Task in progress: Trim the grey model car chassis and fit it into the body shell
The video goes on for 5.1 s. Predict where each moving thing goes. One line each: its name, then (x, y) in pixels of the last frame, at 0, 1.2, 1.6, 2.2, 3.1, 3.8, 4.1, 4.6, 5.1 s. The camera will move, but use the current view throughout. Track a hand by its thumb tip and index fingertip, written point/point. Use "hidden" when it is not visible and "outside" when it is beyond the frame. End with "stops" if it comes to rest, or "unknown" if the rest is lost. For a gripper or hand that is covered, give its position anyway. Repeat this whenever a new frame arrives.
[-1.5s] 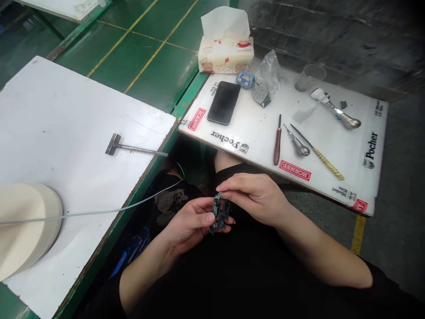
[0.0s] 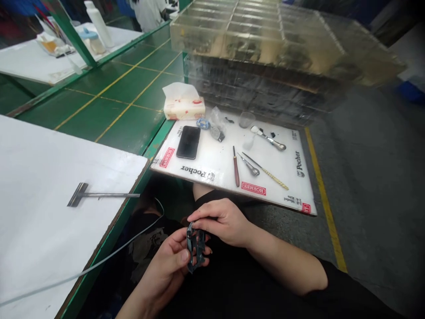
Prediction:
grey model car body shell: (195, 246) (152, 241) (140, 246) (149, 244) (189, 234) (178, 229) (173, 240) (172, 297) outside
red-handled flat file: (236, 167) (233, 165) (226, 177) (206, 208) (203, 210) (209, 213) (201, 227) (199, 282) (175, 312)
left hand: (192, 253)/(200, 232) (139, 248)/(158, 218) (121, 255)/(148, 225) (133, 255)/(160, 224) (181, 242)/(190, 220) (175, 235)/(178, 224) (168, 244)/(173, 231) outside/(175, 277) outside/(148, 312)
right hand: (191, 226)/(185, 224) (230, 174)/(229, 170) unknown

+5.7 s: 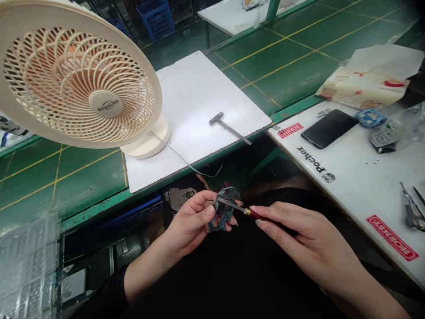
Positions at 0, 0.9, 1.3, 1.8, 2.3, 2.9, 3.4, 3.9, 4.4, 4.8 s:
grey model car body shell: (224, 209) (244, 200) (245, 203) (245, 200) (243, 198) (243, 204) (243, 199) (241, 196) (242, 200) (243, 201)
red-handled flat file: (250, 212) (268, 207) (268, 210) (266, 211) (264, 208) (270, 214) (265, 213) (263, 212) (265, 211) (268, 213)
left hand: (218, 208)/(224, 202) (240, 201)/(245, 195) (240, 203)/(244, 198) (244, 202)/(251, 193) (241, 199)/(252, 193) (241, 208)/(251, 206) (241, 206)/(251, 195) (239, 205)/(246, 186) (240, 202)/(253, 197) (241, 209)/(250, 202)
right hand: (260, 220)/(245, 211) (278, 216)/(266, 207) (277, 219)/(264, 210) (276, 219)/(263, 210) (275, 219)/(262, 208) (285, 223)/(271, 213) (275, 221)/(262, 211) (272, 220)/(261, 211) (275, 221)/(262, 210) (278, 220)/(265, 211)

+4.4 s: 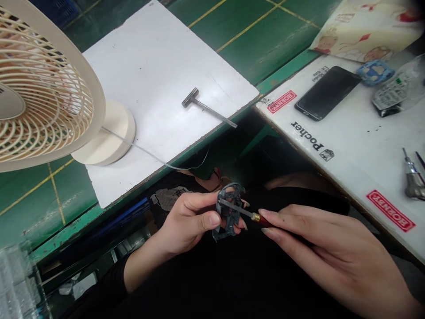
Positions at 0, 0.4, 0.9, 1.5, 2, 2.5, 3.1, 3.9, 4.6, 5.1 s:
grey model car body shell: (228, 211) (229, 211) (228, 207) (228, 206) (227, 202) (225, 202) (229, 207) (229, 207) (227, 204) (227, 204)
left hand: (224, 219)/(241, 203) (228, 223)/(239, 210) (227, 216)/(237, 202) (226, 216)/(235, 202) (223, 214)/(231, 187) (226, 215)/(232, 187) (225, 220)/(235, 196) (225, 219)/(233, 193) stops
right hand: (270, 228)/(253, 219) (273, 227)/(258, 220) (267, 224)/(251, 216) (267, 222)/(251, 214) (260, 222)/(242, 214) (260, 224)/(245, 214) (263, 225)/(247, 218) (263, 226)/(247, 220) (261, 223)/(245, 214) (261, 221)/(246, 214)

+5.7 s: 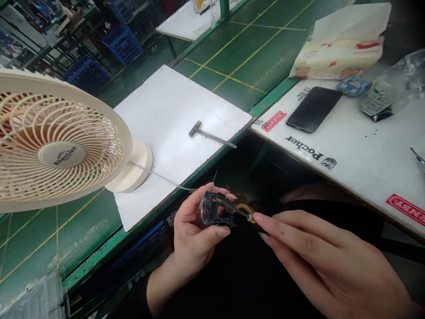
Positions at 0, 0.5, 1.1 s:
grey model car body shell: (217, 210) (219, 211) (219, 220)
left hand: (232, 232)/(211, 186) (233, 232)/(207, 186) (230, 236)/(210, 201)
right hand: (277, 235)/(248, 216) (274, 235)/(245, 219) (282, 254)/(255, 232)

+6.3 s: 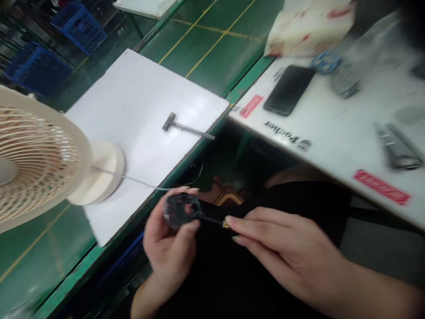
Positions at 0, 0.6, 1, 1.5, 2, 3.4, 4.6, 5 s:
grey model car body shell: (181, 210) (224, 200) (239, 214) (238, 225) (239, 227) (233, 224) (235, 227) (237, 234)
red-handled flat file: (226, 224) (361, 139) (360, 151) stops
left hand: (195, 215)/(172, 192) (240, 198)/(226, 179) (241, 209)/(240, 191) (239, 221)/(240, 201) (244, 227)/(245, 207) (233, 213)/(238, 202) (237, 221)/(236, 205) (245, 238)/(243, 213)
right hand: (243, 235)/(219, 228) (350, 154)/(344, 147) (242, 200)/(242, 208) (237, 209)/(252, 221) (239, 213)/(256, 226) (247, 210)/(243, 220) (247, 219)/(240, 226) (247, 224)/(243, 216)

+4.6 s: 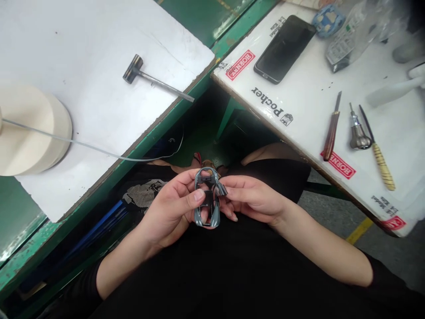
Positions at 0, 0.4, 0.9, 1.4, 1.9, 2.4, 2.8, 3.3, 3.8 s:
grey model car body shell: (208, 198) (209, 204) (209, 202) (210, 199) (207, 197) (209, 198) (211, 200) (213, 185) (214, 193)
left hand: (210, 192)/(212, 177) (216, 208)/(217, 184) (211, 200)/(214, 180) (212, 202)/(214, 178) (213, 204)/(212, 176) (212, 199)/(212, 176) (212, 191)/(216, 177) (216, 197)/(210, 173) (218, 213)/(209, 189)
right hand: (221, 190)/(213, 197) (220, 195)/(217, 188) (219, 198)/(215, 183) (216, 192)/(219, 195) (217, 196)/(218, 198) (218, 193)/(222, 199) (224, 186)/(220, 197) (223, 186)/(223, 185) (225, 206)/(218, 205)

